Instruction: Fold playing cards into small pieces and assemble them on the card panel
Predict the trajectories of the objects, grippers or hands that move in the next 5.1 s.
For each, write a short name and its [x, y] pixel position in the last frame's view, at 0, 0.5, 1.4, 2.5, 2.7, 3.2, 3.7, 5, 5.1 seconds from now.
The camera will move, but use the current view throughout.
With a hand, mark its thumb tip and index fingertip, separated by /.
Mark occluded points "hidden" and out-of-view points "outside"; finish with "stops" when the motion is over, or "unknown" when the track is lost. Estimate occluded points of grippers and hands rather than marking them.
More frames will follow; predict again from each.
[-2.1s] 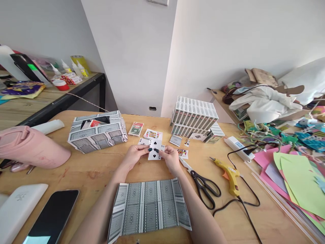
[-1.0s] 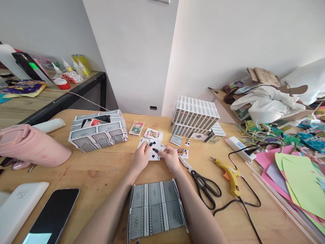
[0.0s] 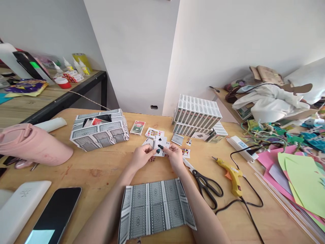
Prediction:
left hand: [158, 151]/[153, 156] [158, 151]/[155, 158] [152, 148]/[154, 147] [155, 149]/[151, 153] [154, 148]/[151, 153] [155, 149]/[152, 154] [157, 151]/[154, 156] [155, 148]/[151, 153] [154, 148]/[149, 154]
right hand: [163, 148]/[167, 150] [162, 148]/[165, 149] [160, 151]/[163, 152] [161, 148]/[163, 149] [163, 147]/[160, 147] [164, 148]/[160, 148] [165, 148]/[163, 144] [162, 146]/[157, 149] [160, 147]/[156, 150]

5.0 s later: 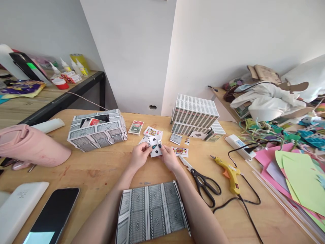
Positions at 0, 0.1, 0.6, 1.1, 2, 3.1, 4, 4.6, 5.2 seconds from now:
spades playing card: [155, 147] [155, 148] [152, 153] [151, 154] [154, 148] [154, 151] [154, 153] [154, 156] [151, 155]
left hand: [154, 148]/[149, 153] [152, 148]/[148, 153] [157, 148]/[157, 145] [155, 145]/[155, 146] [150, 146]/[149, 137] [151, 146]/[151, 140] [151, 147]/[154, 146] stops
right hand: [160, 145]/[155, 149] [158, 146]/[154, 150] [153, 150]/[150, 156] [151, 153]/[152, 161] [160, 146]/[160, 138] [160, 146]/[159, 145] [160, 148]/[159, 147] [160, 148]/[160, 148] [157, 148]/[157, 152]

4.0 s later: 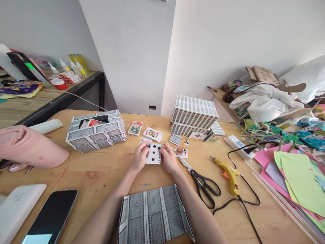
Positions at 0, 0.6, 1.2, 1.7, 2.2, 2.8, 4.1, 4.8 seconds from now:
right hand: [159, 149]/[159, 148] [159, 149]/[160, 149] [157, 149]/[157, 153] [155, 150]/[155, 153] [153, 153]/[154, 157] [155, 157]/[148, 156] [157, 150]/[156, 149] [159, 152]/[154, 150]

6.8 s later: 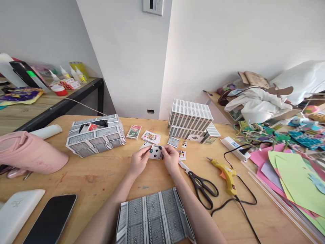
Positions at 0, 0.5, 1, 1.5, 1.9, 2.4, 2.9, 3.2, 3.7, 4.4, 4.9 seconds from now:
left hand: [151, 152]/[153, 145] [151, 150]/[152, 144] [149, 147]/[151, 143] [149, 149]/[151, 147] [152, 150]/[149, 141] [152, 149]/[150, 149] [148, 145]/[147, 143] [151, 148]/[149, 143] [148, 148]/[146, 144] [154, 155]/[152, 142] [157, 157]/[154, 145]
right hand: [162, 147]/[161, 149] [158, 150]/[159, 149] [157, 150]/[156, 149] [154, 154]/[155, 154] [155, 152]/[158, 156] [156, 150]/[157, 150] [157, 149]/[157, 148] [155, 151]/[156, 150] [152, 159]/[153, 145] [158, 150]/[159, 144] [162, 146]/[162, 148]

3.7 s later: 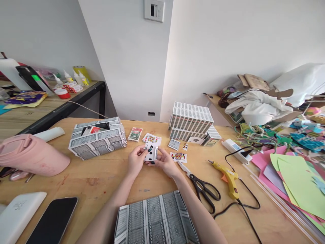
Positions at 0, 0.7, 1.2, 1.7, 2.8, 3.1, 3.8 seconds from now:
spades playing card: [151, 152] [157, 149] [160, 152] [152, 153] [152, 158] [152, 159] [150, 164]
left hand: [149, 150]/[147, 146] [155, 158]/[153, 144] [158, 159]/[156, 148] [148, 151]/[149, 149] [147, 153]/[150, 153] [147, 153]/[150, 153] [147, 156]/[150, 160]
right hand: [153, 161]/[154, 147] [159, 152]/[160, 147] [163, 148]/[163, 150] [157, 151]/[157, 151] [155, 154]/[156, 153] [156, 154]/[156, 153] [153, 157]/[148, 161]

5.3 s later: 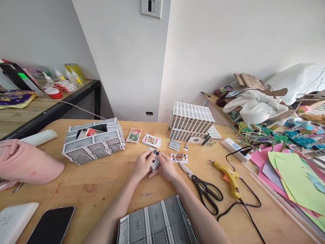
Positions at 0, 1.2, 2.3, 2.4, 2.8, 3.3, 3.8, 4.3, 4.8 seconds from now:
spades playing card: [155, 163] [155, 162] [158, 156] [158, 156] [157, 155] [158, 155] [157, 159] [155, 161] [155, 159]
left hand: [156, 154]/[158, 154] [155, 155]/[158, 155] [153, 156]/[156, 151] [152, 156]/[156, 151] [150, 154]/[153, 149] [152, 155]/[154, 148] [153, 157]/[157, 149] [152, 154]/[154, 153] [153, 155]/[154, 147]
right hand: [157, 153]/[154, 155] [157, 161]/[152, 162] [163, 156]/[160, 153] [164, 156]/[160, 153] [162, 156]/[160, 150] [164, 157]/[162, 148] [161, 154]/[159, 155] [160, 159]/[155, 157] [159, 156]/[156, 154]

